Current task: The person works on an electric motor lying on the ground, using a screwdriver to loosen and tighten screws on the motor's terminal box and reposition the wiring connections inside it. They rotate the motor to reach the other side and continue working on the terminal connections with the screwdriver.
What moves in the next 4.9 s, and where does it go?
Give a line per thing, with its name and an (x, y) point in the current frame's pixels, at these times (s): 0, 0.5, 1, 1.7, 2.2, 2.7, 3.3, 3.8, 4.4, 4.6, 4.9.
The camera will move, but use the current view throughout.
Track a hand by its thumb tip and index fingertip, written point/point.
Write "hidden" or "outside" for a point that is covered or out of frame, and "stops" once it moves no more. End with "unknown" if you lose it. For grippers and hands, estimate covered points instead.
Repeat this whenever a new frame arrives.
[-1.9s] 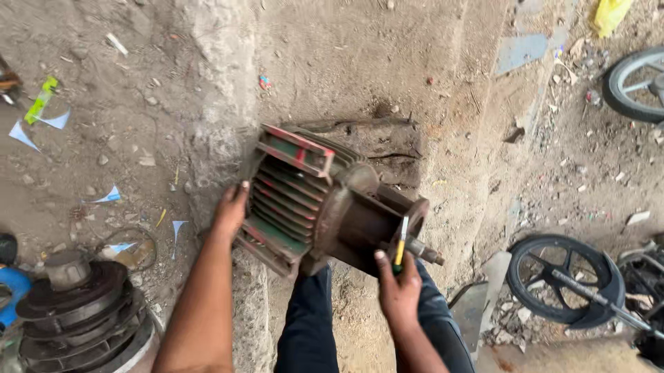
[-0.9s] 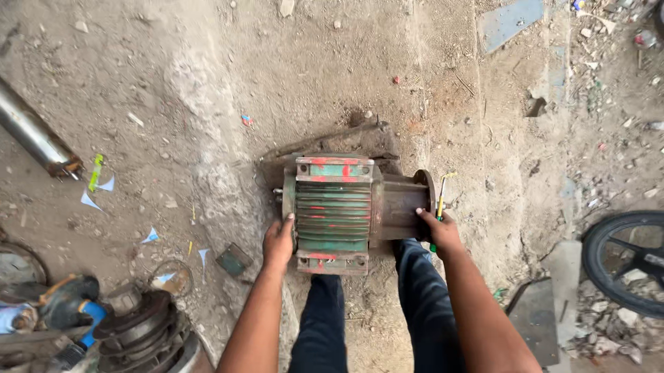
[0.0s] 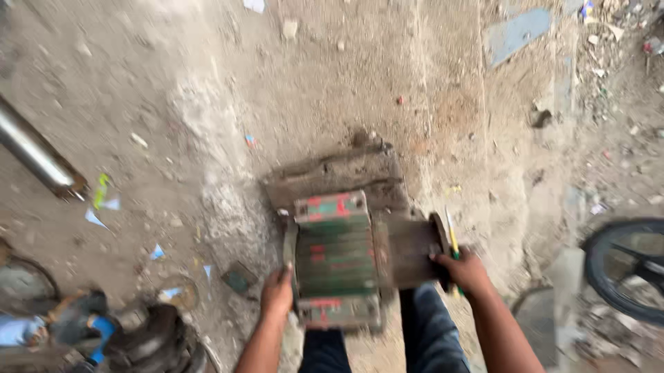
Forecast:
green electric motor: (353, 259) (351, 217) (345, 211) (346, 238) stops
green-handled screwdriver: (454, 249) (439, 200) (437, 184) (405, 311) (399, 316) (401, 316) (374, 293) (367, 290) (409, 316) (405, 315) (404, 308)
black terminal block with brass studs: hidden hidden (351, 265) (362, 251) (359, 255) (357, 259) (360, 263) (360, 261) (358, 260) (358, 259) (353, 257)
left hand: (291, 261)/(294, 269) (292, 200)/(291, 218) (275, 183)/(269, 187) (355, 277)/(355, 278) (356, 272)/(354, 279) (361, 277)/(360, 285) (362, 282)/(359, 284) (362, 280)/(360, 286) (356, 277)/(354, 285) (359, 276)/(356, 286) (355, 273)/(343, 278)
right hand: (434, 255)/(447, 256) (412, 206)/(424, 207) (417, 184)/(440, 185) (412, 331)/(408, 305) (387, 346)/(400, 325) (401, 327)/(413, 321) (370, 298)/(380, 289) (362, 294)/(368, 286) (410, 332)/(418, 321) (409, 337)/(413, 323) (410, 331)/(416, 315)

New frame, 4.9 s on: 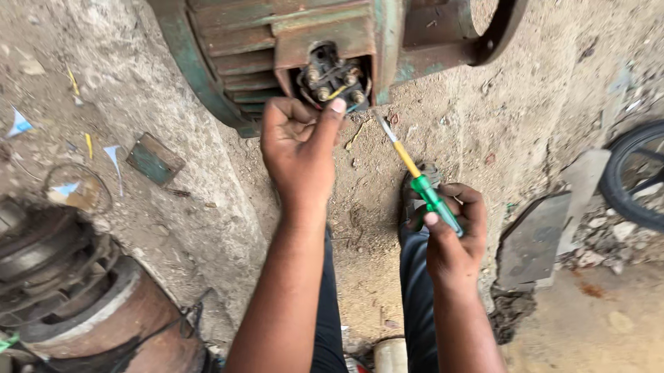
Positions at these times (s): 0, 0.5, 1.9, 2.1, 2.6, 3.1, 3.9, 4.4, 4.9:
green-handled screwdriver: (420, 182) (372, 160) (361, 130) (373, 162) (388, 148) (389, 145) (345, 145) (336, 155) (348, 154)
left hand: (333, 106)/(308, 116) (328, 100)/(298, 109) (329, 98)/(298, 104) (332, 98)/(300, 103) (334, 100)/(306, 106) (329, 103)/(301, 106) (328, 107)/(299, 109) (335, 105)/(306, 108) (337, 101)/(306, 104)
right hand: (430, 219)/(442, 192) (372, 185)/(387, 163) (359, 163)/(380, 136) (372, 186)/(393, 157) (386, 173)/(404, 144) (391, 174)/(406, 147) (338, 162)/(359, 142) (322, 182)/(336, 170) (339, 171)/(361, 155)

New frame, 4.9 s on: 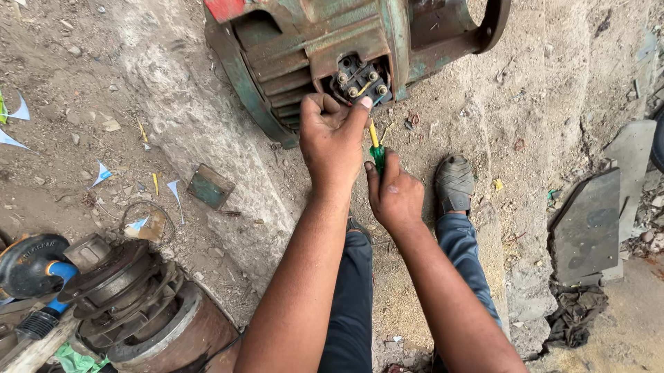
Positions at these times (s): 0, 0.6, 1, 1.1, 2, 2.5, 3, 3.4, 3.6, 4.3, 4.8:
green-handled screwdriver: (378, 151) (367, 139) (379, 151) (391, 163) (404, 102) (404, 105) (406, 111) (479, 93) (486, 101) (416, 140) (395, 147)
left hand: (363, 101)/(337, 108) (360, 100)/(336, 106) (356, 103)/(336, 105) (356, 105)/(337, 103) (363, 108)/(340, 93) (366, 106)/(344, 97) (365, 115)/(346, 110) (363, 108)/(340, 97) stops
right hand: (371, 167)/(389, 150) (362, 162)/(379, 144) (373, 171)/(390, 155) (388, 181)/(403, 164) (413, 139)/(403, 104) (414, 141)/(408, 110) (431, 153)/(410, 120) (489, 126)/(499, 92) (484, 118)/(512, 98) (410, 154)/(418, 146) (392, 156)/(392, 152)

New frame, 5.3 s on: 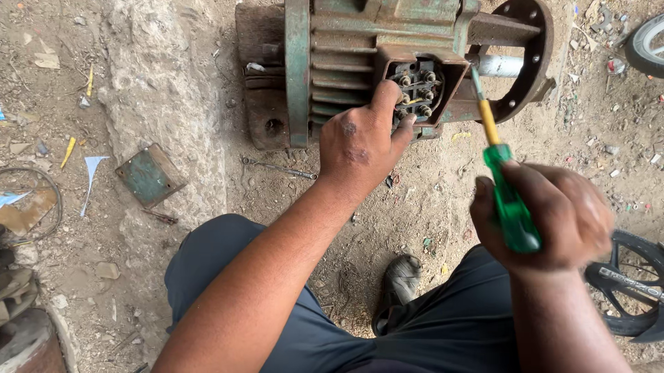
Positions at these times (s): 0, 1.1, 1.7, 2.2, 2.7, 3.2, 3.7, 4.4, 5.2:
green-handled screwdriver: (499, 160) (473, 140) (476, 144) (491, 154) (490, 145) (473, 140) (435, 128) (442, 132) (451, 130)
right hand: (481, 168)/(509, 161) (465, 153)/(488, 149) (454, 150)/(483, 147) (470, 165)/(513, 160) (477, 154)/(510, 150) (459, 150)/(487, 142) (426, 145)/(439, 130) (433, 149)/(445, 139) (450, 156)/(441, 140)

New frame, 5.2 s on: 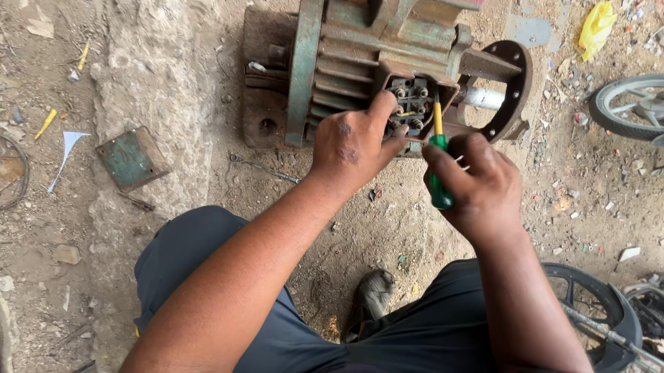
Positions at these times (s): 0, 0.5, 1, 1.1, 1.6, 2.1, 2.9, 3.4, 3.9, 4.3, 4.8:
green-handled screwdriver: (439, 145) (449, 151) (457, 147) (451, 139) (448, 138) (455, 144) (463, 156) (446, 140) (466, 140) stops
right hand: (435, 170)/(429, 153) (439, 163)/(435, 149) (445, 160)/(444, 145) (445, 161)/(443, 145) (435, 149)/(439, 135) (444, 156)/(451, 143) (451, 156)/(460, 151) (439, 143)/(447, 135) (461, 142)/(479, 137) (460, 137)/(477, 129) (448, 137)/(467, 129)

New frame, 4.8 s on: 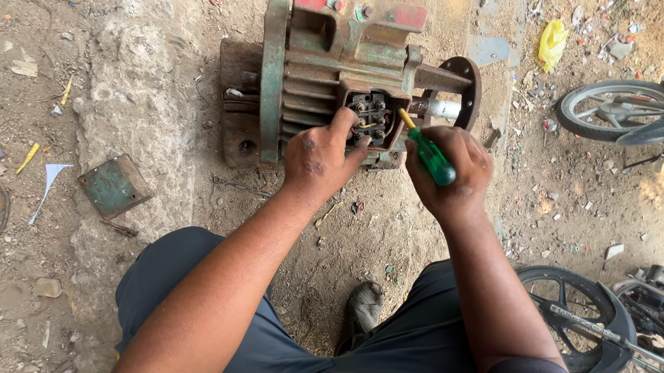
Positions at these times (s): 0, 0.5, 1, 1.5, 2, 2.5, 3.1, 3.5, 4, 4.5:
green-handled screwdriver: (420, 140) (422, 138) (431, 136) (430, 128) (420, 129) (413, 140) (432, 141) (399, 137) (395, 135) (388, 132)
left hand: (368, 141)/(352, 120) (368, 142)/(351, 121) (370, 141)/(353, 124) (372, 141)/(355, 123) (370, 146)/(354, 125) (369, 144)/(353, 123) (370, 143)/(355, 123) (375, 144)/(360, 123) (370, 167)/(357, 123) (365, 161)/(358, 122)
right hand: (405, 143)/(420, 135) (404, 137)/(419, 132) (415, 132)/(429, 133) (415, 129)/(430, 126) (415, 130)/(428, 124) (409, 149)/(419, 135) (421, 145)/(433, 133) (399, 157)/(395, 131) (394, 147)/(394, 127) (390, 151)/(388, 131)

